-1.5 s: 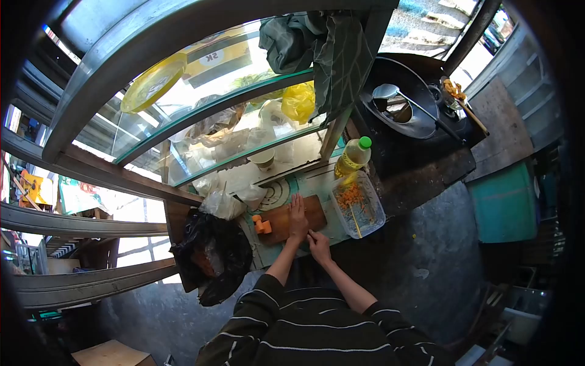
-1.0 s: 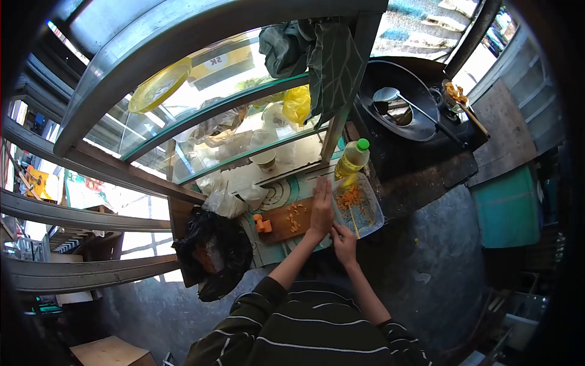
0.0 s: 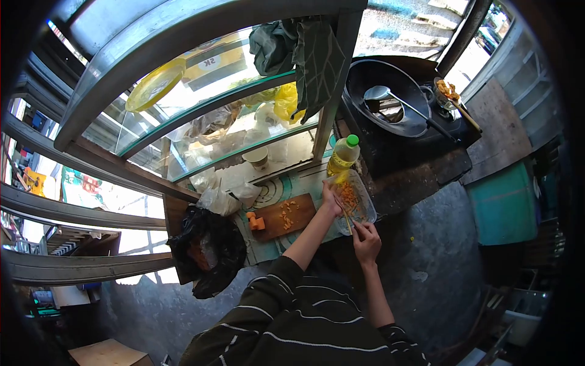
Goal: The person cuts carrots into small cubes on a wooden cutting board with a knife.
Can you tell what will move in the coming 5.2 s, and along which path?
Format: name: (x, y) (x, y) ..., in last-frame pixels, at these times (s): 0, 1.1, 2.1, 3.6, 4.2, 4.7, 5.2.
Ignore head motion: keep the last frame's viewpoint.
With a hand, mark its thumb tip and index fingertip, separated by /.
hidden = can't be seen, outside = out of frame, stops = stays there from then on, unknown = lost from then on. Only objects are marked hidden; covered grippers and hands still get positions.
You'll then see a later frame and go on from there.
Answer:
kitchen knife: (346, 217) (314, 218) (302, 222) (354, 224) (346, 219) (298, 214) (299, 221)
second handful of diced carrot: (288, 214) (289, 208) (289, 216) (345, 201) (347, 201) hidden hidden
left hand: (322, 176)/(336, 181) (290, 213)/(282, 201) (297, 208)/(281, 196) (325, 181)/(340, 183) (321, 206)/(313, 194) (285, 223)/(276, 210) (284, 222)/(280, 215)
right hand: (354, 229)/(356, 221) (320, 229)/(322, 221) (308, 230)/(305, 220) (361, 236)/(362, 226) (354, 236)/(355, 227) (311, 221)/(306, 215) (313, 230)/(308, 223)

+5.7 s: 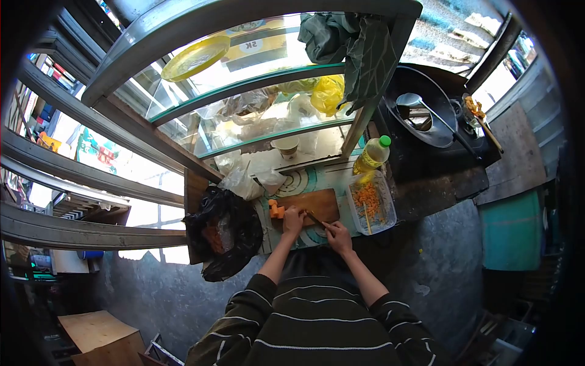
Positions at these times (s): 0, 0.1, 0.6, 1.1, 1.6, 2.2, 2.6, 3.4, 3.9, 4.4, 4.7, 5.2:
kitchen knife: (317, 221) (317, 220) (342, 218) (379, 217) (330, 226) (320, 226) (330, 224) (325, 224) (326, 210) (313, 225) (317, 225) (329, 218)
pinch of carrot bits: (305, 213) (306, 213) (333, 200) (366, 190) hidden hidden hidden hidden hidden hidden hidden hidden
carrot chunk: (281, 213) (281, 213) (281, 213) (281, 213) (281, 213) (281, 213) (281, 213) (281, 213) (281, 213) (282, 212) (283, 216) (311, 207)
left hand: (305, 213)/(303, 209) (306, 214)/(304, 211) (334, 202)/(334, 199) (357, 205)/(365, 192) (305, 228)/(307, 220) (308, 214)/(306, 212) (318, 209)/(318, 206) (314, 191)/(339, 190) (276, 209)/(292, 209) (279, 213)/(269, 209) (284, 218)/(279, 216) (311, 213)/(306, 210)
right hand: (328, 230)/(324, 223) (328, 230)/(324, 223) (348, 232)/(348, 222) (383, 237)/(387, 228) (340, 238)/(340, 231) (330, 237)/(330, 230) (338, 237)/(338, 229) (337, 238)/(336, 211) (325, 226)/(331, 204) (319, 240)/(319, 227) (322, 241)/(323, 232) (335, 231)/(338, 233)

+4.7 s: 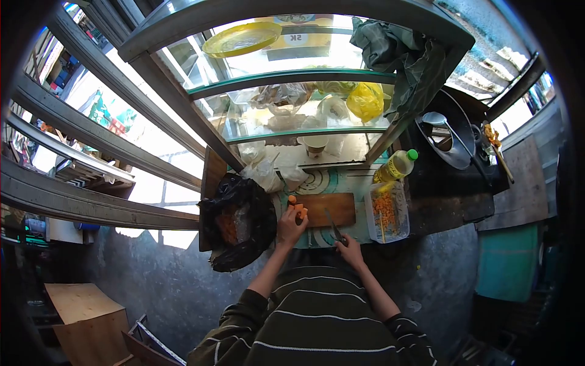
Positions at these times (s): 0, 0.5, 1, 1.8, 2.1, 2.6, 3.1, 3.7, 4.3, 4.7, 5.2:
kitchen knife: (335, 227) (345, 222) (340, 223) (355, 221) (357, 218) (350, 224) (349, 216) (339, 227) stops
carrot chunk: (301, 214) (329, 209) (321, 207) (324, 213) stops
left hand: (304, 216)/(299, 213) (331, 214)/(326, 211) (327, 209)/(322, 206) (329, 215)/(323, 211) stops
right hand: (337, 243)/(339, 235) (350, 236)/(352, 237) (352, 236)/(353, 235) (356, 231)/(359, 227) (357, 228)/(361, 223) (355, 237)/(356, 234) (354, 230)/(354, 227) (345, 235)/(344, 236) (342, 233)/(339, 241) stops

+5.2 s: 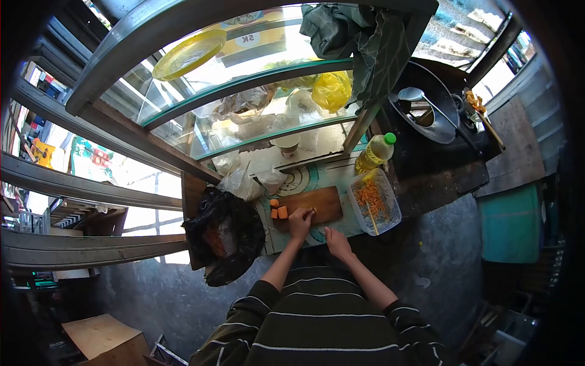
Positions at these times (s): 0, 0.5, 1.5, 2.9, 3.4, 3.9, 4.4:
kitchen knife: (322, 225) (320, 224) (323, 226) (323, 225) (322, 225) (320, 225) (332, 232)
right hand: (327, 227)/(329, 236) (325, 228)/(325, 235) (331, 233)/(331, 243) (330, 233)/(331, 240) (328, 231)/(330, 238) (325, 232)/(325, 239) (338, 242)/(340, 250)

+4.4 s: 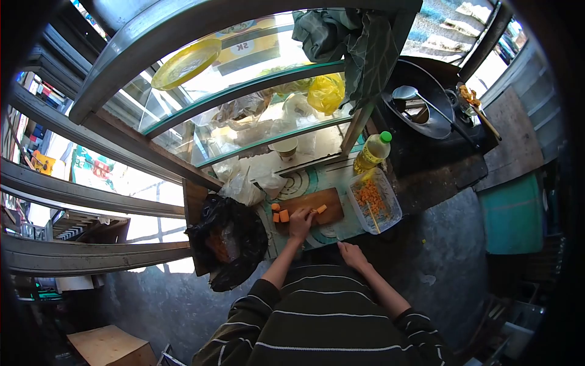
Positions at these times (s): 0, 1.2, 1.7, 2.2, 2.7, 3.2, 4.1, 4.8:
kitchen knife: (334, 233) (346, 231) (348, 227) (332, 212) (341, 227) (336, 221) (340, 226) (344, 233)
carrot chunk: (312, 212) (288, 205) (293, 203) stops
left hand: (314, 213)/(311, 206) (314, 207)/(312, 200) (315, 207)/(311, 206) (353, 236)/(356, 224) (353, 237)/(357, 223) (352, 239)/(354, 226) (350, 235)/(347, 231) (315, 212)/(313, 208)
right hand: (340, 242)/(343, 250) (348, 239)/(351, 236) (347, 238)/(354, 229) (347, 236)/(358, 214) (346, 243)/(361, 220) (348, 242)/(361, 220) (344, 245)/(356, 224) (344, 242)/(351, 236)

